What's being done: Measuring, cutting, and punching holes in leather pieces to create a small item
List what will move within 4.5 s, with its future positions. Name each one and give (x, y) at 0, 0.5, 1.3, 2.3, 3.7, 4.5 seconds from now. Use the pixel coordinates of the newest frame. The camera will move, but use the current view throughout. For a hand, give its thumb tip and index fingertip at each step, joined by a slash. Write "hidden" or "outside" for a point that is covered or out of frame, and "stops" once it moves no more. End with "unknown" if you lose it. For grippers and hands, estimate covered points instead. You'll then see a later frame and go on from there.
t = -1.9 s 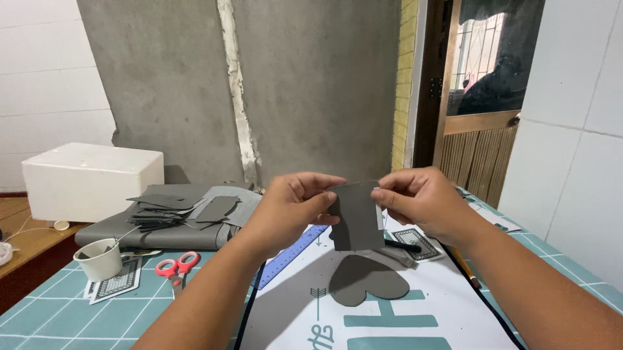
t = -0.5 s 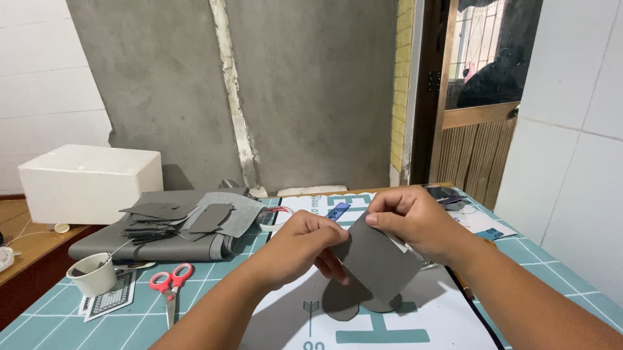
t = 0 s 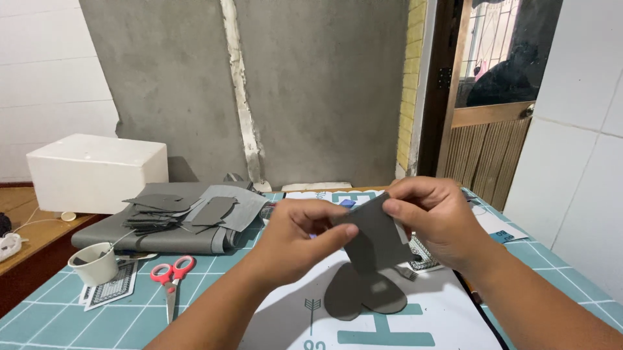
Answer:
gray rectangular leather piece: (374, 234) (367, 220) (358, 223) (356, 219) (350, 224) (351, 233)
left hand: (354, 231)/(357, 229) (349, 226)/(353, 212) (345, 226)/(349, 216) (349, 233)/(356, 225) (326, 215)/(335, 211) (337, 224)/(345, 222)
right hand: (386, 204)/(383, 209) (390, 223)/(389, 209) (380, 224)/(367, 205) (367, 233)/(371, 242) (372, 229)/(370, 227) (363, 248)/(360, 245)

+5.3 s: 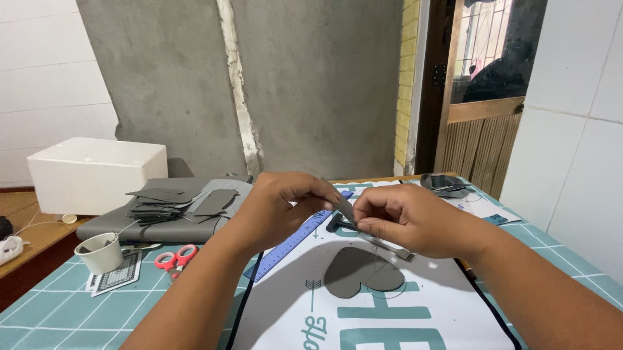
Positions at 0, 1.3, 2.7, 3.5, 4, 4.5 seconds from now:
gray rectangular leather piece: (344, 206) (335, 165) (343, 180) (362, 185) (362, 188) (361, 194)
left hand: (331, 199)/(338, 198) (349, 196)/(340, 160) (331, 176)/(347, 181) (351, 212)/(355, 209) (358, 211)/(366, 205) (348, 215)/(356, 210)
right hand: (360, 225)/(362, 232) (363, 202)/(368, 208) (367, 181)/(358, 178) (374, 170)/(368, 168) (372, 175)/(366, 174) (370, 176)/(369, 172)

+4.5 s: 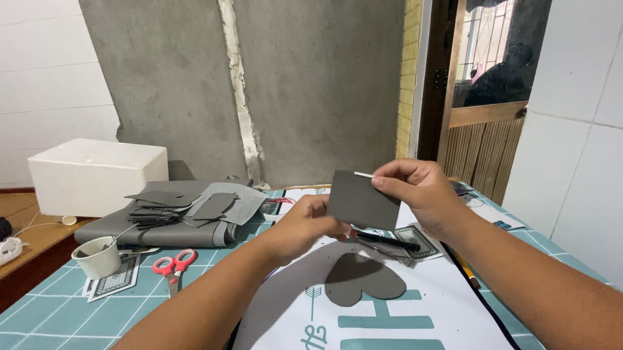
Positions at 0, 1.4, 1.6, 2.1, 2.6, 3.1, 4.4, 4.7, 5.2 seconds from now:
gray rectangular leather piece: (363, 200) (359, 201) (344, 189) (345, 180) (349, 185) (351, 184) (344, 191) stops
left hand: (349, 221)/(358, 216) (345, 196)/(348, 208) (330, 178)/(335, 180) (346, 193)/(345, 184) (338, 190)/(343, 182) (341, 192)/(349, 180) (325, 174)/(328, 171) (318, 172)/(325, 170) (311, 173)/(321, 171)
right hand: (372, 182)/(371, 178) (375, 181)/(370, 185) (368, 189)/(365, 189) (369, 188)/(370, 186) (364, 192)/(368, 181) (364, 192)/(370, 181) (364, 193)/(363, 184) (364, 195)/(365, 185) (368, 188)/(368, 183)

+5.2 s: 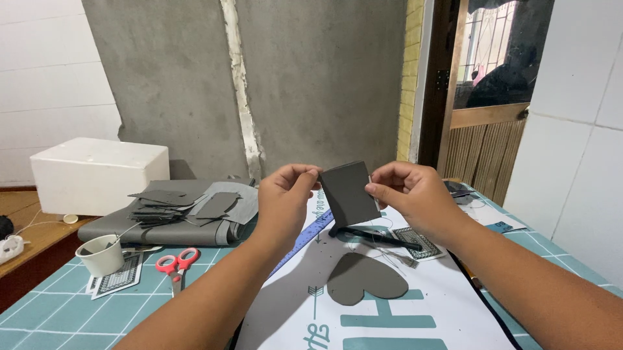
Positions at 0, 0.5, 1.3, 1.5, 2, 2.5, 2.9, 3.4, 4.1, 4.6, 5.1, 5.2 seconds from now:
gray rectangular leather piece: (349, 194) (348, 188) (355, 178) (356, 179) (352, 183) (346, 186) (349, 186) (337, 188) (284, 175) (342, 209) stops
left hand: (313, 173)/(323, 171) (312, 172)/(320, 170) (337, 182)/(335, 168) (340, 182)/(338, 168) (330, 179)/(332, 174) (349, 192)/(334, 167) (339, 190)/(336, 167) (364, 210)/(325, 161) (299, 192)/(289, 141) (336, 233)/(351, 182) (340, 236)/(357, 180) (340, 236)/(357, 181)
right hand: (370, 189)/(370, 183) (369, 185)/(370, 177) (372, 182)/(375, 170) (373, 182)/(375, 170) (374, 184)/(373, 174) (363, 196)/(366, 191) (373, 183)/(370, 183) (359, 202)/(351, 193) (368, 192)/(363, 182) (360, 196)/(353, 189) stops

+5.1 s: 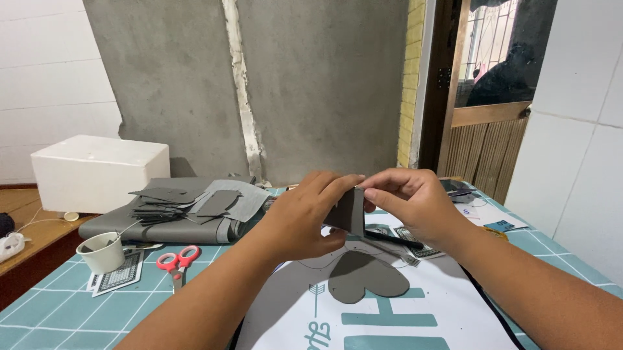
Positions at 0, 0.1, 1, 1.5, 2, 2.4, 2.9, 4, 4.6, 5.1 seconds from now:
gray rectangular leather piece: (349, 210) (348, 210) (349, 214) (352, 211) (356, 221) (356, 223) (357, 223) (355, 221) (349, 225) (350, 221)
left hand: (341, 234)/(358, 178) (341, 234)/(359, 179) (344, 243)/(359, 181) (374, 225)/(362, 195) (358, 208)/(363, 191) (357, 203)/(370, 186) (360, 202)/(373, 186) (362, 206)/(360, 196) (356, 204)/(363, 205) (356, 208)/(358, 206)
right hand: (363, 194)/(357, 188) (365, 194)/(358, 188) (362, 196)/(357, 193) (365, 200)/(359, 198) (366, 204)/(361, 198) (366, 204)/(362, 199) (366, 205)/(362, 204) (375, 202)/(365, 194) (371, 199)/(363, 197) (376, 186)/(366, 193)

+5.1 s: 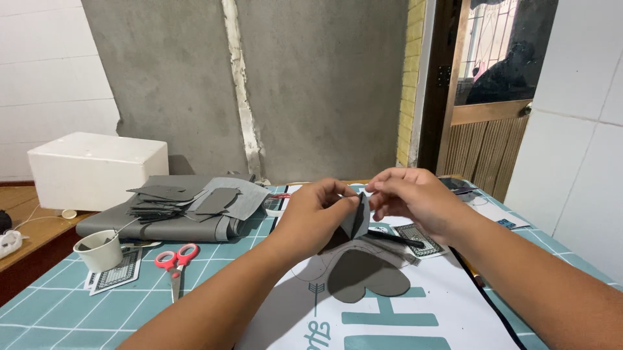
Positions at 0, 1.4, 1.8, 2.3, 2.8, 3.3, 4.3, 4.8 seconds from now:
gray rectangular leather piece: (350, 220) (321, 198) (322, 201) (321, 199) (310, 205) (311, 208) stops
orange-handled scissors: hidden (471, 238) (469, 241) (436, 186) (393, 176) stops
orange pencil: hidden (456, 247) (454, 249) (432, 257) stops
patterned playing card: (420, 240) (420, 240) (415, 236) (398, 238) stops
left hand: (357, 206)/(359, 205) (325, 191)/(322, 184) (326, 187)/(326, 187) (322, 184)/(321, 181) (312, 179)/(316, 186) (317, 181)/(321, 185) stops
right hand: (377, 185)/(367, 191) (474, 232)/(479, 231) (478, 250)/(477, 236) (463, 194)/(459, 194) (415, 192)/(413, 176) (411, 195)/(411, 181) (413, 186)/(413, 173) (413, 184)/(411, 174)

